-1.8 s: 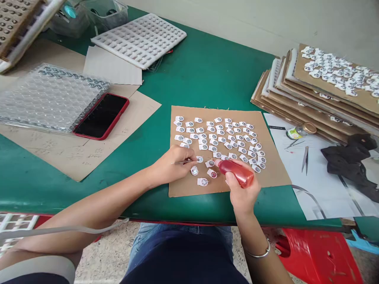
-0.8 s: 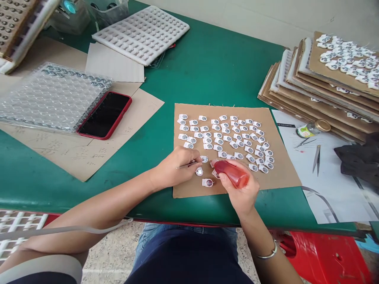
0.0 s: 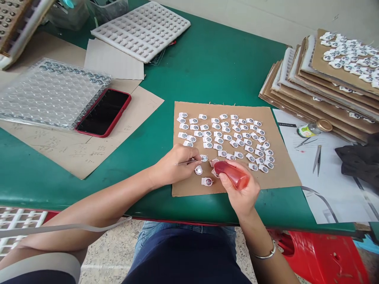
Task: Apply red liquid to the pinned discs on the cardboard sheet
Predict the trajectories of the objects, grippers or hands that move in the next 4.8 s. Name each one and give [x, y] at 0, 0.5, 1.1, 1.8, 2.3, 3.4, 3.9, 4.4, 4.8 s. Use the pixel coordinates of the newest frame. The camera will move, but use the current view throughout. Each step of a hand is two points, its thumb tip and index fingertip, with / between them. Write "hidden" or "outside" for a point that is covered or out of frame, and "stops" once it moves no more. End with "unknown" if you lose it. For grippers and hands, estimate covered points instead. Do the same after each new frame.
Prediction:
red squeeze bottle: [232, 174] [232, 175] [231, 148] [232, 149] [231, 151] [240, 148] [299, 140] [285, 139] [337, 164]
metal tweezers: [189, 162] [188, 161] [184, 148] [183, 147] [184, 147] [183, 147] [167, 149] [186, 151] [180, 156]
left hand: [199, 162]/[201, 165] [199, 161]/[200, 165] [199, 156]/[198, 158] [199, 156]/[198, 157] [199, 156]/[197, 157] [199, 157]/[197, 157] [187, 153]/[183, 154] [187, 155]/[197, 154] [184, 159]/[194, 157]
right hand: [221, 175]/[230, 163] [222, 176]/[230, 164] [224, 143]/[224, 147] [227, 145]/[225, 147] [225, 148]/[223, 149] [240, 144]/[234, 144] [326, 129]/[286, 137] [327, 127]/[287, 137] [372, 165]/[337, 159]

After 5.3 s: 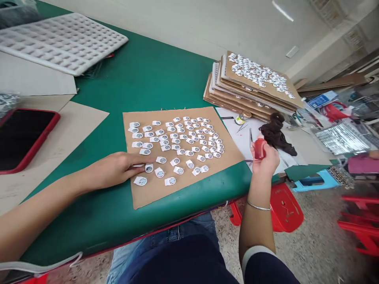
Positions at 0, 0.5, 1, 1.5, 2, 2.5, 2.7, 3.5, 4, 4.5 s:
red squeeze bottle: [259, 148] [251, 152] [244, 155] stops
metal tweezers: [137, 166] [140, 169] [117, 175] stops
left hand: [143, 169]/[155, 162] [142, 174]/[154, 167] [139, 175]/[148, 171] [140, 175]/[150, 167] [140, 175]/[148, 170] [141, 173]/[141, 175] stops
right hand: [265, 143]/[262, 145] [214, 146]/[215, 142] [151, 170]/[148, 171] [151, 170]/[148, 169] [152, 168]/[151, 169] [150, 169]/[149, 171] [151, 170]/[150, 169] [151, 170]/[144, 167] [152, 170]/[143, 166] [149, 170]/[141, 166]

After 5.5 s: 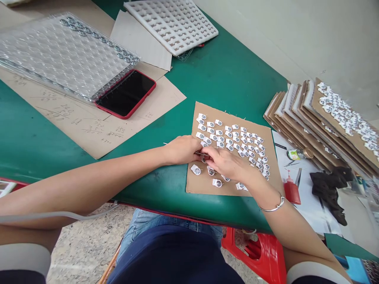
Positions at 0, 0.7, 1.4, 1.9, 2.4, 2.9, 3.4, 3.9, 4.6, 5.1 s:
metal tweezers: [181, 149] [199, 136] [191, 118] [184, 114] [193, 131] [193, 138] [204, 139] [216, 145] [212, 147] [211, 149]
white tag with pinned disc: [203, 158] [204, 158] [204, 158] [204, 158] [204, 158] [204, 158] [218, 146] [223, 147] [222, 149] [221, 152]
left hand: [205, 159]/[198, 159] [207, 141]/[203, 137] [196, 124]/[192, 128] [187, 124]/[182, 128] [187, 136]/[186, 140] [190, 143]/[201, 144] [224, 147]/[218, 142] [235, 151]/[226, 141] [230, 154]/[223, 147] [227, 156]/[224, 149]
right hand: [209, 160]/[202, 155] [294, 163]/[301, 157] unknown

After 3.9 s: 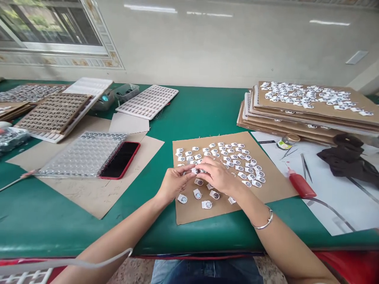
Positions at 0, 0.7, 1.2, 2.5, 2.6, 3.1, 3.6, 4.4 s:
right hand: [198, 174]/[195, 169] [202, 174]/[198, 174] [201, 178]/[198, 176] [202, 176]/[200, 180] [203, 176]/[200, 180] [201, 175]/[199, 179] [199, 173]/[197, 172] [198, 173]/[197, 175]

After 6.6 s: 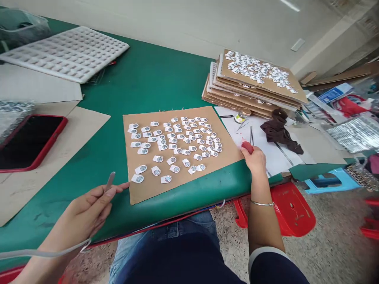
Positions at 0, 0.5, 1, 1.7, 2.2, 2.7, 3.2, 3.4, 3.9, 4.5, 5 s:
red squeeze bottle: [247, 148] [253, 139] [228, 135] [179, 127] [176, 134] [168, 140] [140, 161] [137, 163] stops
metal tweezers: [108, 185] [104, 181] [76, 196] [117, 196] [122, 198] [129, 207] [149, 222] stops
left hand: [121, 189]/[130, 184] [115, 180]/[126, 177] [104, 190]/[108, 189] [133, 190]/[134, 182] [138, 190]/[138, 183] [136, 195]/[142, 187] [144, 201]/[149, 191] stops
right hand: [243, 148]/[248, 149] [246, 143]/[251, 137] unknown

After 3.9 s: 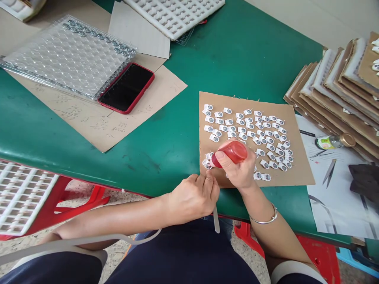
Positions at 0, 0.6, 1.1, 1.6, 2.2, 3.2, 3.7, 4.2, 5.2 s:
red squeeze bottle: [230, 154] [231, 154] [231, 153] [234, 151] [237, 151] [249, 187] [245, 185] [272, 191] [331, 221]
metal tweezers: [216, 211] [215, 211] [213, 210] [212, 209] [208, 206] [202, 145] [201, 148] [198, 142] [213, 183]
white tag with pinned disc: [207, 164] [207, 164] [207, 164] [207, 164] [207, 164] [209, 166] [211, 167] [216, 166] [217, 166]
left hand: [210, 187]/[214, 178] [209, 186]/[214, 179] [208, 187]/[214, 180] [206, 187]/[212, 181] [207, 183]/[212, 179] [211, 160]/[210, 161] [211, 164]/[210, 165] [213, 162]/[210, 160] [213, 172]/[213, 166]
right hand: [216, 153]/[220, 154] [217, 152]/[221, 153] [218, 150]/[221, 153] [221, 146]/[223, 148] [223, 147]/[227, 152] [233, 181]/[246, 175] [231, 180]/[240, 173] [272, 191]/[264, 175] [344, 224]/[323, 205]

